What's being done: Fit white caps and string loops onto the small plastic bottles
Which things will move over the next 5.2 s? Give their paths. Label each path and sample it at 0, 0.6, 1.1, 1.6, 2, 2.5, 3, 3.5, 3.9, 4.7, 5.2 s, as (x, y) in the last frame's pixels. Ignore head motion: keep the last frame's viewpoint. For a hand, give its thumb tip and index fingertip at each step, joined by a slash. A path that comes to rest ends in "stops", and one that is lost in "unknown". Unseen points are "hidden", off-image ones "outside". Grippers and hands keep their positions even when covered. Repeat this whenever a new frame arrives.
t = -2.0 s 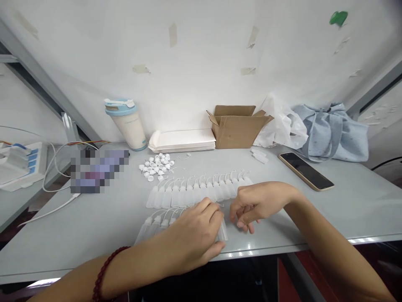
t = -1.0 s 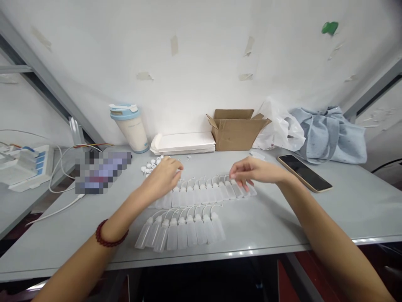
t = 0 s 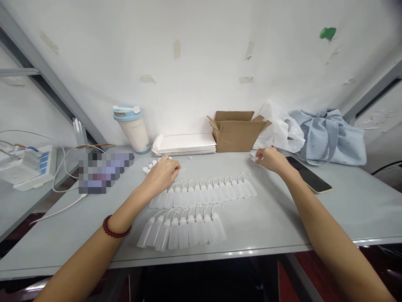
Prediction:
small translucent plastic bottle: (254, 159) (230, 164) (206, 185) (209, 182) (210, 182) (212, 183) (222, 210) (229, 226) stops
thin white string: (183, 169) (191, 166) (202, 179) (207, 162) (205, 163) (212, 162) hidden hidden hidden (223, 206) (223, 206)
left hand: (177, 169)/(179, 174) (185, 168)/(186, 171) (200, 177)/(202, 180) (200, 179)/(207, 180) (203, 180)/(210, 175) (212, 192)/(213, 174) (222, 220)/(223, 200) (231, 244)/(228, 220) (228, 232)/(225, 215) (187, 169)/(190, 167) (193, 172)/(191, 169)
right hand: (258, 161)/(255, 159) (231, 165)/(231, 164) (207, 190)/(205, 188) (208, 185)/(205, 176) (211, 181)/(207, 176) (213, 179)/(210, 177) (222, 202)/(223, 205) (235, 222)/(244, 232) (236, 223)/(247, 229) (254, 159)/(249, 154) (255, 162)/(249, 156)

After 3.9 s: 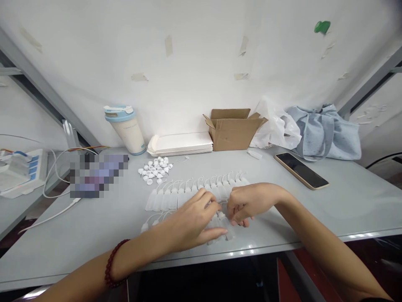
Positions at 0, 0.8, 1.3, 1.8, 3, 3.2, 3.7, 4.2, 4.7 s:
small translucent plastic bottle: (255, 154) (251, 152) (247, 155) (207, 171) (203, 185) (203, 182) (230, 188) (246, 227) (231, 183)
thin white string: hidden hidden (187, 165) (198, 165) (205, 160) (203, 157) (223, 162) (225, 160) (227, 159)
left hand: (225, 233)/(222, 215) (183, 169)/(186, 167) (189, 172)/(187, 169) (199, 182)/(201, 168) (210, 195)/(206, 172) (207, 187)/(207, 171) (230, 196)/(227, 180) (247, 244)/(236, 221) (235, 195)/(232, 171)
right hand: (233, 224)/(245, 229) (251, 157)/(246, 152) (252, 160)/(246, 154) (214, 175)/(208, 162) (209, 183)/(199, 177) (207, 182)/(200, 177) (227, 188)/(227, 191) (248, 216)/(256, 221) (229, 177)/(220, 185)

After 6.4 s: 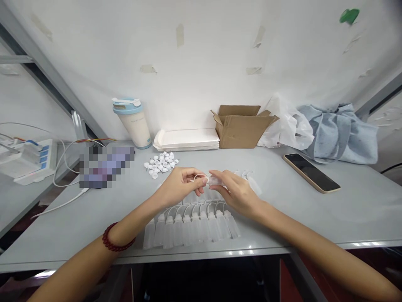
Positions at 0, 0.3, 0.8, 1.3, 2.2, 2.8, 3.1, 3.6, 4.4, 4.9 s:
thin white string: (198, 176) (200, 178) (196, 178) hidden hidden (203, 181) (199, 184) hidden hidden hidden
left hand: (209, 179)/(209, 183) (209, 181)/(212, 180) (210, 180)/(204, 192) (211, 178)/(201, 195) (212, 185)/(212, 191) (214, 185)/(209, 195) (213, 185)/(212, 194) (210, 182)/(211, 185) (211, 180)/(208, 197) (208, 181)/(205, 195)
right hand: (213, 185)/(208, 173) (211, 184)/(210, 173) (213, 187)/(209, 178) (213, 188)/(209, 176) (212, 189)/(209, 175) (213, 186)/(211, 173) (213, 189)/(211, 175) (214, 184)/(213, 174) (218, 181)/(212, 177) (217, 180)/(212, 183)

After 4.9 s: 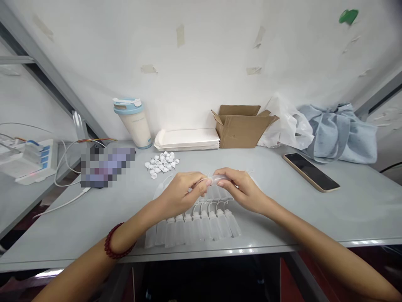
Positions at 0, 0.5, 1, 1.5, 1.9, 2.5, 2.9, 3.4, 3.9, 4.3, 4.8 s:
small translucent plastic bottle: (217, 180) (215, 182) (225, 162) (229, 154) (225, 158) stops
small translucent plastic bottle: (255, 185) (255, 185) (255, 185) (255, 185) (255, 185) (256, 186) (260, 180) (230, 173) (215, 189) (213, 185) (214, 176)
white bottle cap: (209, 180) (209, 185) (219, 160) (222, 153) (219, 157) stops
white bottle cap: hidden hidden hidden hidden hidden (177, 161) (186, 163) (200, 169) (210, 177) (209, 175) (205, 172)
left hand: (209, 180)/(206, 194) (213, 189)/(206, 194) (187, 167)/(189, 165) (176, 164)/(181, 162) (177, 164)/(180, 167) (177, 162)/(180, 160) (187, 163)/(188, 162) (202, 167)/(205, 168) (209, 175)/(212, 174) (209, 174)/(211, 173) (207, 173)/(206, 172)
right hand: (218, 180)/(213, 182) (219, 176)/(220, 190) (227, 159)/(228, 171) (236, 155)/(233, 152) (238, 154)/(235, 153) (254, 183)/(265, 187) (257, 180)/(267, 185) (232, 178)/(230, 180) (213, 197)/(209, 200) (213, 191)/(209, 197) (216, 178)/(215, 178)

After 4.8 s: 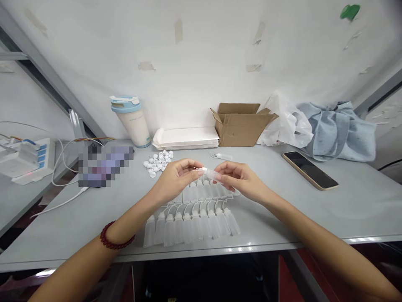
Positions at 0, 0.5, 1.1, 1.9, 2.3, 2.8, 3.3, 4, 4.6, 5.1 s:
white bottle cap: (204, 171) (206, 173) (204, 177) (203, 176) (205, 177) (207, 180) (207, 176) (209, 177) (207, 181) (207, 178)
left hand: (206, 172)/(205, 171) (208, 176)/(209, 173) (208, 181)/(209, 182) (211, 178)/(210, 183) (210, 181)/(210, 181) (206, 182)/(206, 190) (209, 176)/(205, 192) (209, 180)/(210, 185) (210, 186)/(204, 193) (208, 174)/(207, 193)

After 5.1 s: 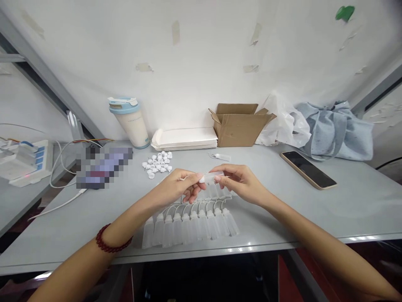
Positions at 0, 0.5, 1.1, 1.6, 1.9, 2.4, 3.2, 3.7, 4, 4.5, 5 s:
small translucent plastic bottle: (214, 177) (226, 163) (230, 162) stops
small translucent plastic bottle: hidden (248, 186) (248, 186) (248, 185) (251, 180) (225, 169) (215, 179) stops
white bottle cap: (202, 179) (218, 162) (223, 161) stops
white bottle cap: hidden hidden hidden (171, 167) (172, 161) (200, 173) (205, 177) stops
left hand: (206, 174)/(205, 194) (174, 163)/(175, 170) (172, 168)/(175, 172) (168, 169)/(169, 173) (172, 164)/(173, 160) (204, 175)/(201, 173) (209, 180)/(204, 180) (207, 175)/(204, 179) (209, 178)/(203, 191) (211, 184)/(207, 174) (210, 182)/(209, 184)
right hand: (213, 177)/(209, 177) (224, 161)/(222, 160) (236, 156)/(233, 154) (246, 184)/(259, 187) (249, 181)/(258, 184) (220, 171)/(226, 169) (214, 181)/(214, 178) stops

